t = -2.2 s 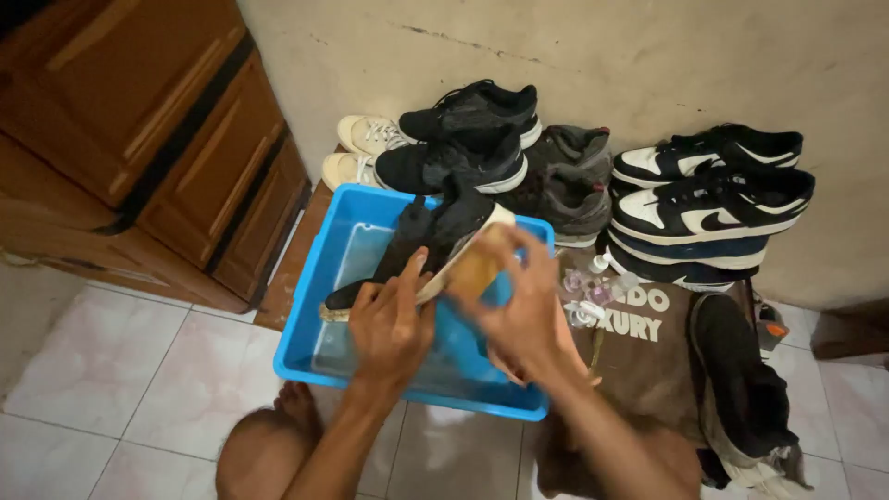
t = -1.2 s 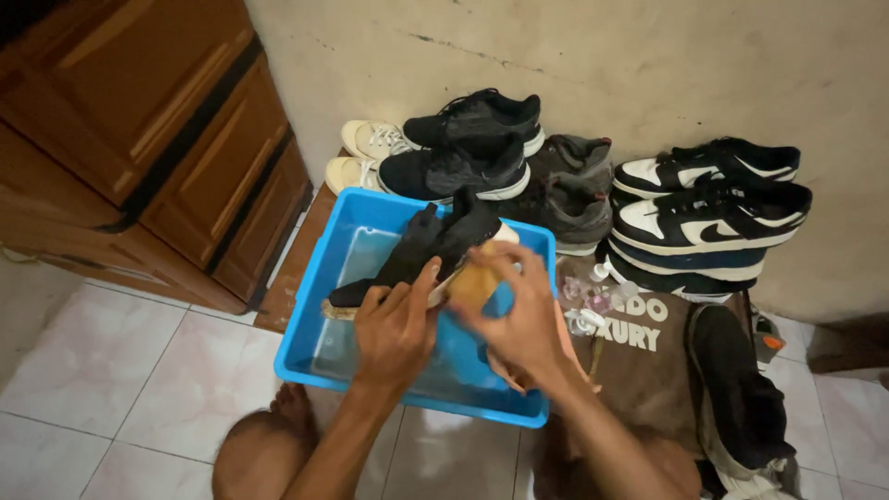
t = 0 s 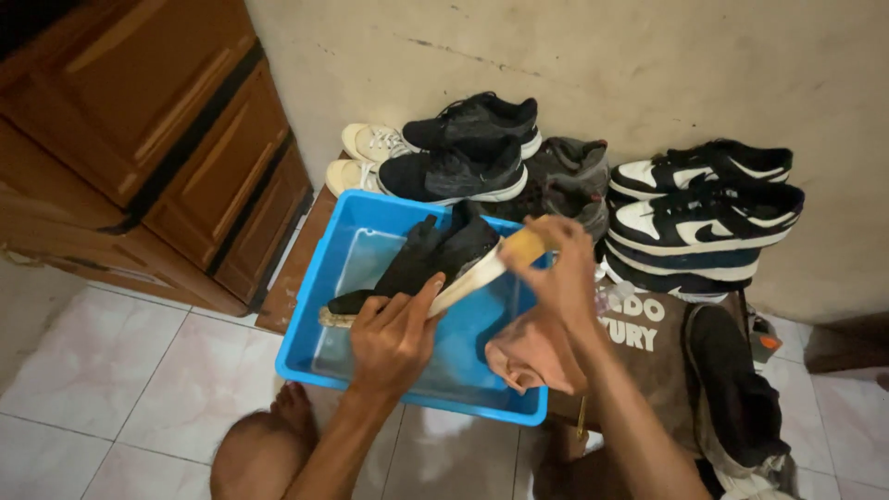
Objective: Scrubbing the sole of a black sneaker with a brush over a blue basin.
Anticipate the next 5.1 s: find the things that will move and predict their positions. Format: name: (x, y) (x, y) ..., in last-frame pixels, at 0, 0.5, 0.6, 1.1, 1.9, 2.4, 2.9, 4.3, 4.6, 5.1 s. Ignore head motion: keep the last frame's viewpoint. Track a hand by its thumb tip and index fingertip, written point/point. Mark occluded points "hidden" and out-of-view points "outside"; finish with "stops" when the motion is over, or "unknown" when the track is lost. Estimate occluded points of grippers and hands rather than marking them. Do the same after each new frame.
wooden scrub brush: (522, 249) (501, 267) (526, 245) (521, 260) (521, 248) (460, 285) (518, 243) (510, 258) (525, 246) (525, 245)
left hand: (443, 301)/(439, 272) (441, 301)/(437, 271) (442, 297)/(437, 269) (442, 300)/(435, 282) (445, 294)/(440, 273) (436, 286)/(426, 258) (439, 288)/(430, 260) (444, 298)/(441, 274) stops
right hand: (502, 260)/(526, 224) (476, 283)/(497, 241) (513, 245)/(530, 222) (507, 272)/(514, 236) (501, 257)/(521, 226) (436, 304)/(458, 254) (497, 253)/(521, 216) (491, 268)/(510, 234) (513, 254)/(526, 222) (517, 253)/(522, 223)

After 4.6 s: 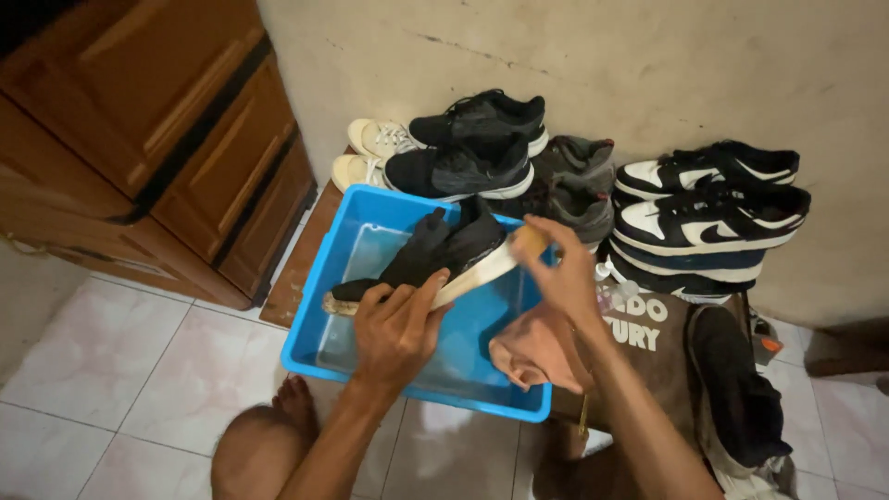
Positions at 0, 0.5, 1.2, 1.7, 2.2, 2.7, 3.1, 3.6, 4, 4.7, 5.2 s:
wooden scrub brush: (528, 243) (529, 242) (535, 240) (489, 266) (519, 246) (481, 277) (474, 280) (473, 326) (476, 330) (554, 265) (494, 327)
left hand: (451, 292)/(442, 267) (453, 295)/(444, 267) (448, 285)/(432, 257) (449, 289)/(445, 259) (447, 289)/(445, 259) (448, 289)/(446, 261) (451, 288)/(446, 260) (434, 273)/(418, 240) (447, 279)/(430, 250) (445, 291)/(434, 259) (424, 280)/(394, 245)
right hand: (516, 251)/(529, 219) (521, 249)/(525, 219) (519, 244)/(535, 216) (466, 289)/(483, 247) (500, 255)/(521, 226) (455, 293)/(476, 253) (452, 295)/(469, 255) (457, 361)/(454, 274) (464, 360)/(457, 268) (539, 288)/(552, 218) (488, 334)/(486, 240)

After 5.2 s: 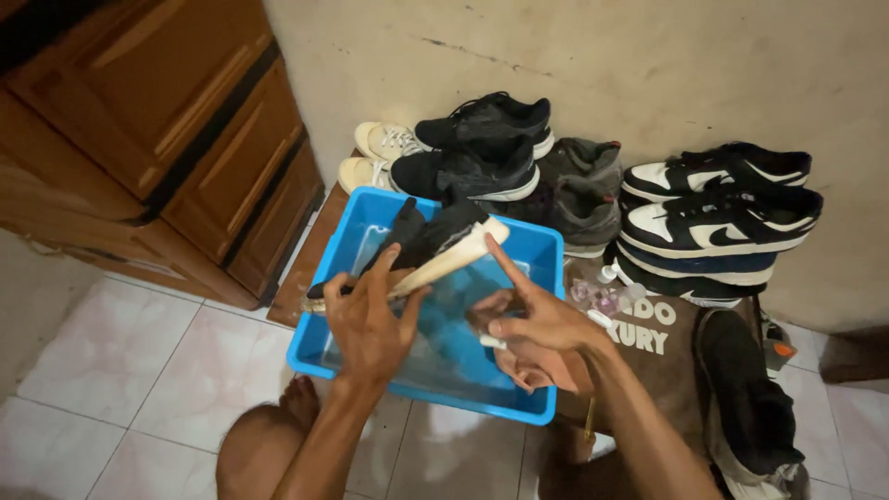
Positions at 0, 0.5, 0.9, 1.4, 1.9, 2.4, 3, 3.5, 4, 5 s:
black sneaker with white sole: (414, 256) (437, 261) (432, 260) (424, 264) (430, 262) (423, 264) (423, 257) (426, 252) (451, 242) (415, 266)
wooden scrub brush: (496, 328) (537, 243) (537, 245) (484, 282) (535, 243) (485, 278) (514, 254) (557, 238) (557, 245) (505, 294)
left hand: (425, 280)/(396, 245) (452, 297)/(439, 265) (446, 297)/(435, 272) (447, 297)/(446, 279) (451, 296)/(444, 274) (449, 292)/(444, 270) (448, 290)/(441, 261) (433, 285)/(413, 255) (440, 290)/(423, 278) (465, 296)/(458, 250)
right hand: (490, 334)/(489, 241) (530, 246)/(547, 214) (524, 256)/(544, 225) (462, 303)/(478, 258) (521, 249)/(539, 222) (465, 291)/(480, 255) (495, 265)/(519, 233) (577, 219)/(566, 221) (612, 227)/(529, 217) (461, 296)/(494, 265)

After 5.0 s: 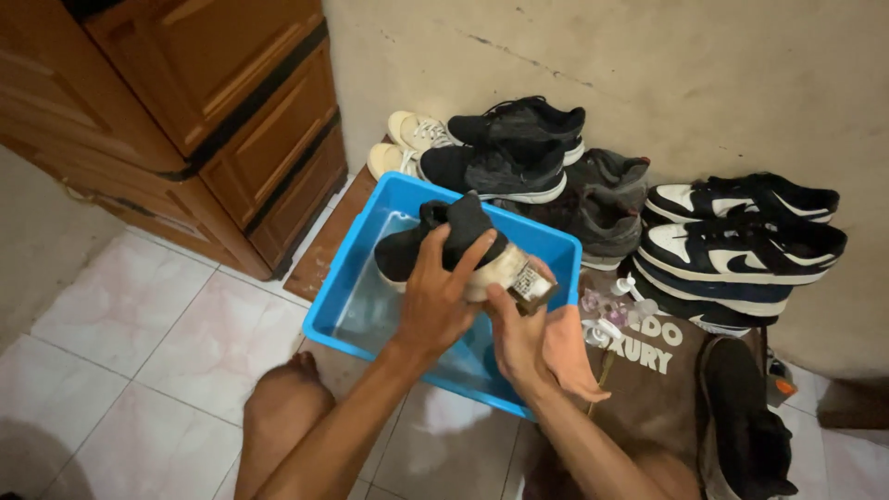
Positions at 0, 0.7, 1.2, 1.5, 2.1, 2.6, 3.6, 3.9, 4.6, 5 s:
black sneaker with white sole: (447, 247) (416, 243) (419, 249) (421, 250) (430, 250) (427, 249) (420, 248) stops
wooden scrub brush: (529, 286) (551, 263) (528, 283) (533, 285) (546, 276) (531, 297) (528, 283) (521, 290) (556, 271) (525, 284)
left hand: (490, 284)/(493, 236) (455, 280)/(505, 253) (469, 284)/(507, 253) (470, 279)/(510, 255) (484, 278)/(516, 257) (481, 282)/(513, 259) (490, 279)/(506, 244) (489, 276)/(508, 242) (485, 281)/(509, 251) (482, 283)/(512, 253)
right hand: (487, 282)/(521, 258) (546, 284)/(556, 233) (492, 309)/(524, 257) (504, 306)/(532, 260) (523, 290)/(545, 251) (503, 320)/(540, 274) (502, 311)/(538, 268) (487, 322)/(525, 275) (529, 284)/(561, 248) (488, 311)/(520, 263)

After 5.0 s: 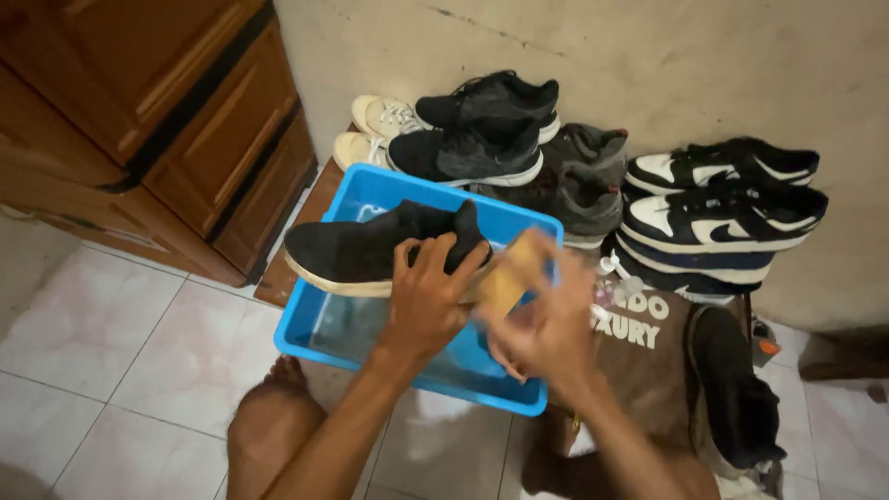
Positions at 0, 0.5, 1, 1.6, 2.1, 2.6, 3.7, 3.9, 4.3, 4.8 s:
wooden scrub brush: (506, 279) (522, 264) (523, 261) (503, 285) (510, 280) (517, 265) (515, 267) (517, 257) (514, 277) (515, 278)
right hand: (469, 310)/(499, 257) (492, 284)/(516, 240) (499, 281)/(518, 238) (474, 321)/(492, 259) (485, 300)/(496, 254) (504, 283)/(506, 242) (503, 282)/(500, 244) (507, 268)/(506, 235) (492, 298)/(504, 252) (500, 298)/(514, 255)

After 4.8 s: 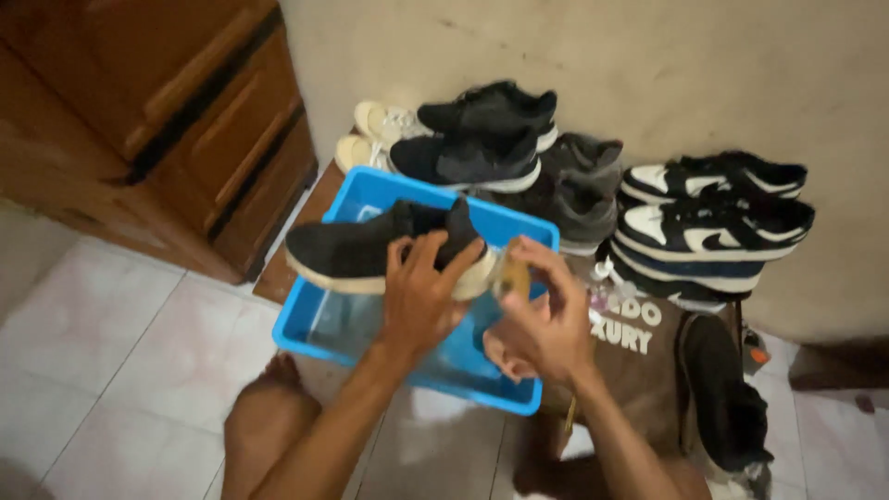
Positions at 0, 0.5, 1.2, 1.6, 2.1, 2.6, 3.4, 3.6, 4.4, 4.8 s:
black sneaker with white sole: (392, 251) (387, 252) (393, 252) (395, 253) (399, 258) (378, 273) (376, 271) (377, 273) (378, 270) (370, 267)
wooden scrub brush: (513, 276) (505, 278) (497, 286) (528, 254) (512, 270) (514, 263) (503, 273) (518, 260) (536, 248) (504, 252)
left hand: (468, 286)/(482, 244) (461, 280)/(484, 245) (477, 283)/(488, 247) (466, 275)/(489, 243) (463, 280)/(491, 258) (459, 285)/(472, 256) (458, 277)/(468, 249) (459, 273)/(470, 246) (455, 293)/(465, 242) (449, 288)/(464, 244)
right hand: (498, 296)/(512, 253) (486, 293)/(500, 251) (459, 319)/(476, 269) (506, 269)/(533, 229) (496, 282)/(512, 245) (484, 282)/(508, 239) (476, 295)/(498, 249) (493, 282)/(514, 240) (513, 261)/(540, 228) (477, 273)/(499, 234)

